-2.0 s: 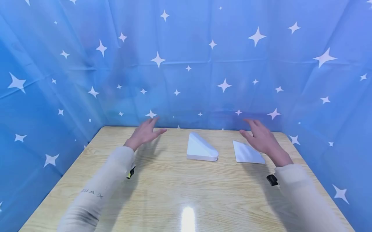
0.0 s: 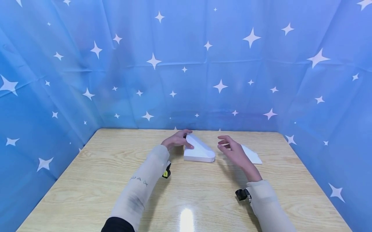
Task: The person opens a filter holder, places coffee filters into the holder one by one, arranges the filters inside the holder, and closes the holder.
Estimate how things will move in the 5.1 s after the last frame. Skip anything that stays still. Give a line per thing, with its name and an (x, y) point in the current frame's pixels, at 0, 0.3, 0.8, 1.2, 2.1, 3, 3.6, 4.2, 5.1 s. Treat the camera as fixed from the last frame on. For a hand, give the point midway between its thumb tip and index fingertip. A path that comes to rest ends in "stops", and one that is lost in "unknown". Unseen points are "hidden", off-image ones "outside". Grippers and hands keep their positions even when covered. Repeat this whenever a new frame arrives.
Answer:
white plastic filter holder with hinged lid: (197, 150) (197, 150) (197, 149) (197, 149) (197, 155) (198, 160) (194, 162) stops
left hand: (197, 139) (197, 139) (197, 138) (197, 137) (196, 141) (195, 153) (196, 156) (195, 160) (194, 161)
right hand: (223, 141) (223, 141) (224, 141) (224, 139) (217, 137) (204, 140) (191, 147) (186, 149) (189, 149)

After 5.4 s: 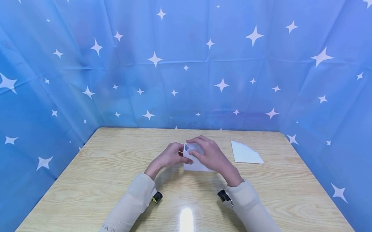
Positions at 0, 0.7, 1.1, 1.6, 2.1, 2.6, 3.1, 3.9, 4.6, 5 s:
right hand: (193, 148) (196, 147) (199, 146) (200, 145) (204, 144) (207, 143) (210, 142) (216, 143) (222, 143) (225, 144)

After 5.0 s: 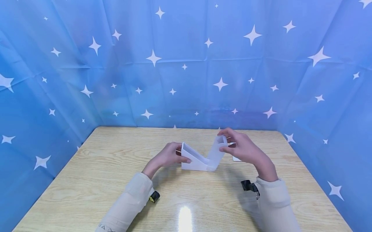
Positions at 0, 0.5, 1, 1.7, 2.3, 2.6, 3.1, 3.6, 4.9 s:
white fan-shaped paper coffee filter: (236, 159) (236, 159) (236, 159) (236, 159) (236, 159) (236, 159) (236, 159) (236, 159) (246, 155)
right hand: (223, 143) (228, 143) (231, 145) (234, 147) (236, 149) (237, 151) (239, 152) (240, 152) (256, 151)

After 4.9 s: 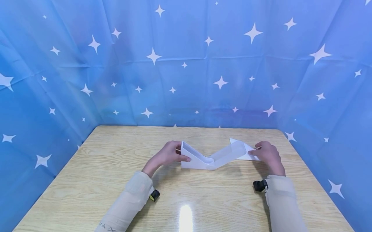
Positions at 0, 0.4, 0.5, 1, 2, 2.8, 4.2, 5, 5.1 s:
white fan-shaped paper coffee filter: (246, 153) (246, 153) (246, 153) (247, 153) (248, 153) (247, 149) (250, 138) (248, 126) (247, 124)
right hand: (257, 149) (257, 152) (257, 152) (257, 152) (260, 152) (261, 152) (267, 141) (267, 128) (267, 127)

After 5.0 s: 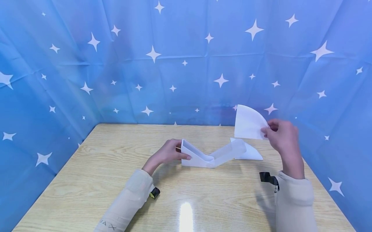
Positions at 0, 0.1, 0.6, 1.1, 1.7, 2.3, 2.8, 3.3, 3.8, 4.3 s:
white fan-shaped paper coffee filter: (249, 124) (248, 123) (237, 124) (227, 129) (214, 134) (202, 140) (203, 139) (198, 142) (197, 144) (195, 146)
right hand: (268, 126) (267, 125) (256, 125) (246, 129) (232, 135) (219, 140) (220, 139) (215, 143) (213, 145) (211, 148)

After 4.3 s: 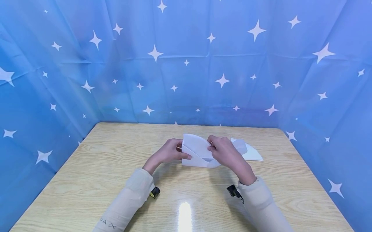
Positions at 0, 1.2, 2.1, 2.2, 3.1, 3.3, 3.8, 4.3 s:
white fan-shaped paper coffee filter: (196, 146) (196, 149) (196, 151) stops
right hand: (212, 148) (214, 152) (211, 154) (211, 154) (209, 156) (209, 156) (210, 158) (208, 160)

